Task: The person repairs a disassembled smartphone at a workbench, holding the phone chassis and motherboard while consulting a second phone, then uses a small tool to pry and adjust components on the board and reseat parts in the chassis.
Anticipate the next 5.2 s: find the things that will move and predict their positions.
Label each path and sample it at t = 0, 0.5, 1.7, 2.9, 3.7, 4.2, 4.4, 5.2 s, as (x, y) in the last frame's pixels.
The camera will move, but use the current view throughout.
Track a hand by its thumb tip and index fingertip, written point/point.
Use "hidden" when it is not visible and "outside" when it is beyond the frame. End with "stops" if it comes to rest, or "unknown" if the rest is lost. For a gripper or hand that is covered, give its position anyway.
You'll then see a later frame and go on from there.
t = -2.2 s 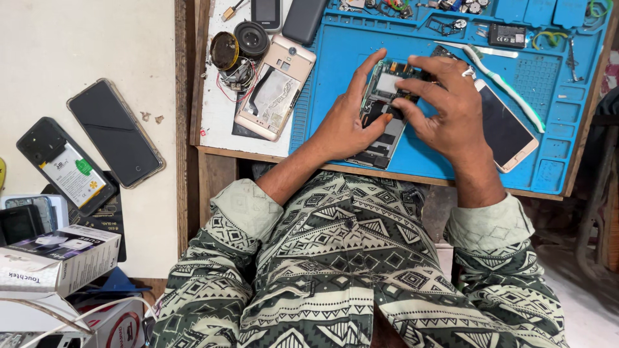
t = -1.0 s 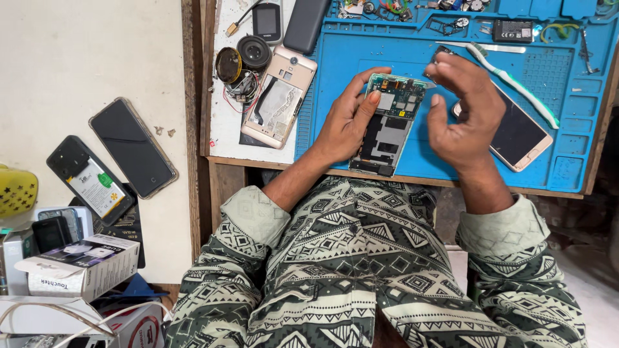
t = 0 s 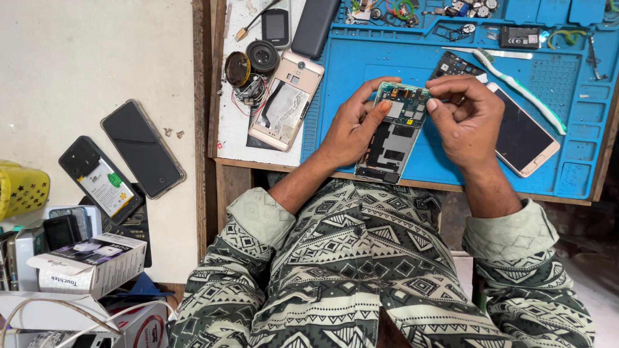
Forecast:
open phone chassis with green motherboard: (393, 132) (393, 132) (392, 130) (392, 134) (395, 138) (397, 142) stops
left hand: (388, 105)/(396, 81) (391, 105)/(398, 78) (383, 97)/(394, 79) (378, 96)/(397, 81) (386, 104)/(404, 85) (389, 110)/(402, 88) (391, 114)/(403, 92) (394, 118)/(402, 97)

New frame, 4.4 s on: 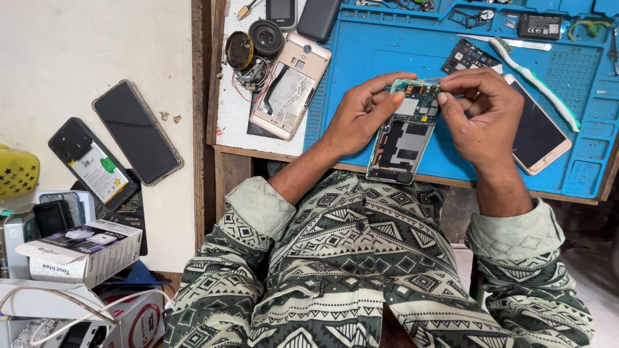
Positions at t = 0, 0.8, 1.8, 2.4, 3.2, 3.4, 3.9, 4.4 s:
open phone chassis with green motherboard: (403, 130) (404, 133) (405, 141) (411, 142) (411, 137) (407, 137) (402, 142) (399, 142)
left hand: (400, 100)/(414, 77) (403, 104)/(412, 82) (410, 119)/(417, 88) (418, 133)/(424, 97) (415, 122)/(420, 95) (417, 122)/(421, 94) (414, 125)/(419, 99) (405, 124)/(410, 98)
right hand: (443, 93)/(447, 87) (444, 93)/(443, 88) (442, 114)/(449, 95) (454, 124)/(468, 106) (467, 117)/(478, 96) (473, 118)/(477, 81) (504, 102)/(517, 96) (552, 79)/(555, 66)

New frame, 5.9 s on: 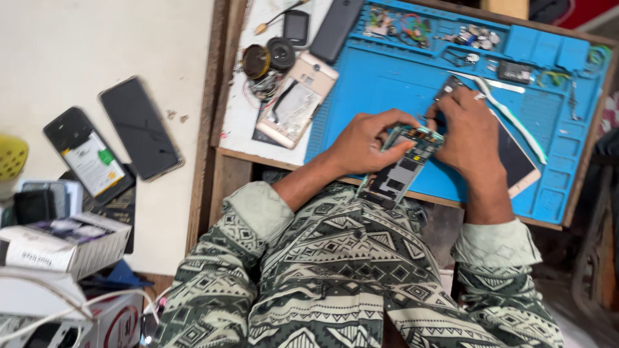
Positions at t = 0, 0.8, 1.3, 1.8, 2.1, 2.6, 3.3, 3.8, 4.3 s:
open phone chassis with green motherboard: (400, 164) (418, 155) (420, 150) (419, 143) (418, 135) (422, 140) (422, 145) (418, 154) (418, 159)
left hand: (410, 147)/(416, 125) (433, 137)/(440, 113) (439, 132)/(446, 110) (438, 119)/(444, 96) (436, 110)/(442, 87) (441, 116)/(451, 96) (444, 120)/(455, 97) (437, 133)/(446, 110) (432, 140)/(442, 121)
right hand: (430, 132)/(434, 120) (475, 110)/(470, 96) (501, 100)/(492, 96) (506, 79)/(491, 85) (506, 84)/(494, 88) (514, 85)/(499, 95) (510, 91)/(502, 90) (500, 112)/(503, 107) (488, 127)/(490, 121)

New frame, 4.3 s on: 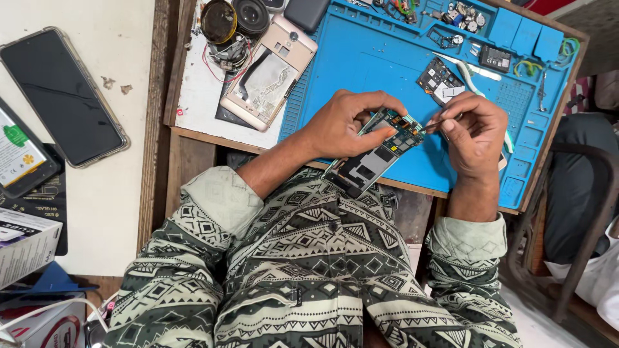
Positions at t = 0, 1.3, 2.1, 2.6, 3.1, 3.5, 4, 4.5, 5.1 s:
open phone chassis with green motherboard: (375, 152) (379, 152) (374, 149) (375, 136) (372, 139) (371, 138) (373, 138) (371, 140) (370, 143)
small metal blade: (432, 126) (434, 128) (439, 112) (423, 106) hidden hidden hidden hidden hidden
left hand: (391, 133)/(402, 112) (395, 135)/(409, 113) (387, 127)/(403, 100) (386, 113)/(393, 76) (388, 114)/(380, 107) (389, 113)/(381, 107) (391, 117)/(384, 108) stops
right hand: (446, 121)/(448, 115) (446, 124)/(449, 119) (453, 108)/(456, 105) (431, 104)/(437, 101) (396, 94)/(393, 94) (398, 95)/(395, 95) (407, 95)/(402, 97) (404, 103)/(405, 98) (400, 104)/(402, 101)

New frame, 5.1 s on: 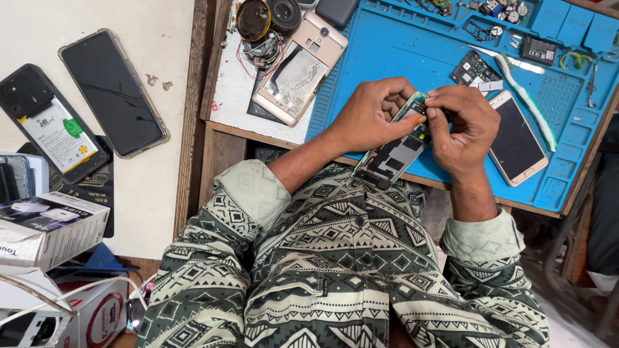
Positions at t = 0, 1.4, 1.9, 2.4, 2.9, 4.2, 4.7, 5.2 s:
open phone chassis with green motherboard: (397, 143) (393, 144) (394, 143) (396, 144) (400, 146) (407, 150) stops
left hand: (419, 121)/(415, 110) (417, 121)/(413, 111) (418, 121)/(415, 110) (421, 122)/(417, 110) (423, 124)/(420, 111) (430, 131)/(427, 118) stops
right hand: (429, 104)/(432, 101) (427, 99)/(430, 99) (430, 99)/(431, 102) (431, 103)/(429, 99) (440, 101)/(433, 104) (448, 109)/(449, 104) stops

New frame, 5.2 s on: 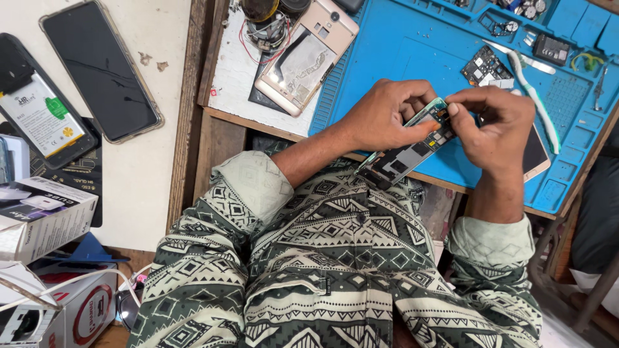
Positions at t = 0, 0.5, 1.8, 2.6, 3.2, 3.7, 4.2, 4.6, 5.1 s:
open phone chassis with green motherboard: (408, 145) (400, 135) (402, 123) (409, 127) (411, 127) (411, 125) (413, 125) stops
left hand: (433, 126)/(432, 114) (427, 109)/(425, 100) (429, 99)/(427, 83) (437, 101)/(441, 71) (438, 102)/(446, 74) (441, 100)/(447, 72) (442, 102)/(451, 64) (443, 105)/(451, 72) (443, 108)/(450, 75)
right hand: (454, 104)/(455, 101) (437, 98)/(443, 89) (442, 78)/(441, 76) (451, 84)/(456, 77) (453, 86)/(458, 83) (452, 84)/(455, 79) (452, 86)/(457, 77) (453, 89)/(460, 88) (459, 94)/(465, 92)

